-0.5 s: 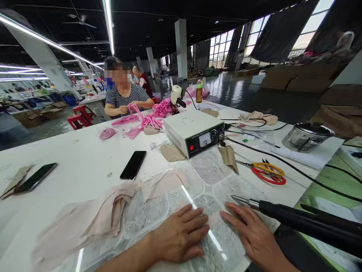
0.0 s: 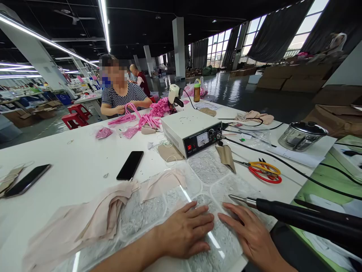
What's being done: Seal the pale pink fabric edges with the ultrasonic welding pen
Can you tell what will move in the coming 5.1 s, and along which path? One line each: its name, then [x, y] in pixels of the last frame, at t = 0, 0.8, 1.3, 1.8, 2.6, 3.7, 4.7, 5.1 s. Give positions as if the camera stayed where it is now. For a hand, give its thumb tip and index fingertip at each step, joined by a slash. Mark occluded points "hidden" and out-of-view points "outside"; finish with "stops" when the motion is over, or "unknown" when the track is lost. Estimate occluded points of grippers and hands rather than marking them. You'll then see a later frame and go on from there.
black ultrasonic welding pen: [307, 221] [307, 221] [296, 215] [286, 211] [278, 207] [270, 209] [269, 206] [263, 208]
left hand: [211, 253]/[215, 225] [207, 254]/[212, 229] [207, 253]/[212, 228] [207, 253]/[212, 231] stops
right hand: [239, 224]/[219, 216] [246, 231]/[234, 224] unknown

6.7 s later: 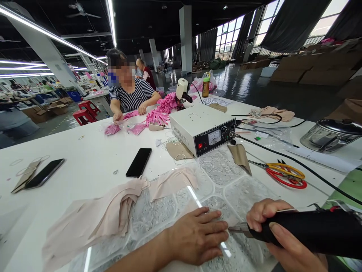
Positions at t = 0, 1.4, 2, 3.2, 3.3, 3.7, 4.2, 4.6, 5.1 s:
black ultrasonic welding pen: [303, 230] [325, 217] [316, 204] [305, 209] [303, 207] [303, 203] [302, 203] [290, 203] [289, 199]
sheer pale pink fabric piece: [181, 266] [180, 258] [187, 241] [186, 233] stops
left hand: [222, 258]/[228, 237] [215, 232]/[223, 228] [220, 228]/[227, 218] [214, 229]/[225, 218] [214, 229]/[224, 220] [213, 226]/[216, 218] [214, 227]/[220, 218] [214, 226]/[215, 220] [211, 226]/[219, 220]
right hand: [269, 217]/[266, 217] [282, 203]/[279, 185] [281, 194]/[277, 179] [280, 195]/[275, 182] [280, 195]/[274, 181] [276, 192]/[272, 179] [277, 191]/[273, 181] [270, 192]/[269, 178] [274, 193]/[271, 177]

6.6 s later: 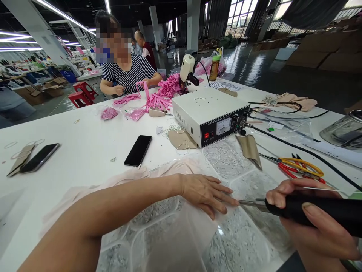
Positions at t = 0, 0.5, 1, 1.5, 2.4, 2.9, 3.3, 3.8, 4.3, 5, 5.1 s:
black ultrasonic welding pen: [320, 212] [317, 211] [311, 220] [305, 220] [300, 223] [297, 226] [296, 228] [288, 225] [309, 223] [325, 222] [322, 221]
left hand: [214, 222]/[219, 217] [213, 220]/[219, 218] [213, 219]/[219, 217] [213, 221]/[221, 219] [213, 220]/[225, 216] [213, 220]/[225, 218] [213, 221]/[226, 217] [215, 223]/[227, 220] [213, 222]/[223, 217] [212, 218]/[209, 223] [212, 218]/[209, 223]
right hand: [302, 202]/[295, 183] [303, 199]/[294, 183] [303, 213]/[298, 201] [295, 214]/[289, 202] [294, 220]/[285, 207] unknown

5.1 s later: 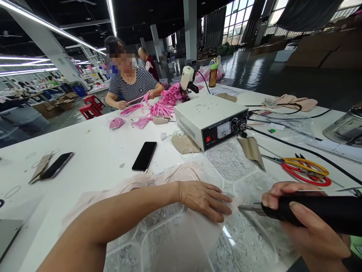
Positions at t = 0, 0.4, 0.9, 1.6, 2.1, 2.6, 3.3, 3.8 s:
black ultrasonic welding pen: [316, 212] [304, 209] [303, 208] [296, 215] [292, 220] [290, 219] [285, 224] [284, 225]

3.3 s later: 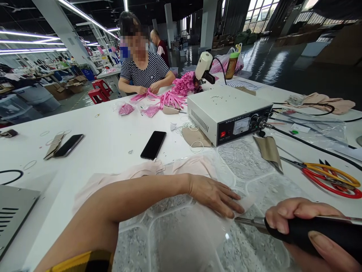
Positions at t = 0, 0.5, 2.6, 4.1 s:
black ultrasonic welding pen: [320, 234] [319, 234] [326, 271] [290, 224]
sheer pale pink fabric piece: [196, 225] [196, 225] [201, 245] [202, 233]
left hand: [222, 214]/[225, 220] [223, 213]/[224, 221] [209, 269]/[213, 241] [213, 232]/[223, 217]
right hand: [316, 230]/[304, 217] [303, 226]/[295, 215] [325, 255]/[304, 234] [292, 217]/[278, 202]

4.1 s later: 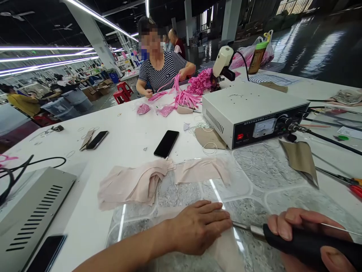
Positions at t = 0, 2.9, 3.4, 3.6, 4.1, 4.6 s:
black ultrasonic welding pen: [317, 248] hidden hidden hidden [312, 237] outside

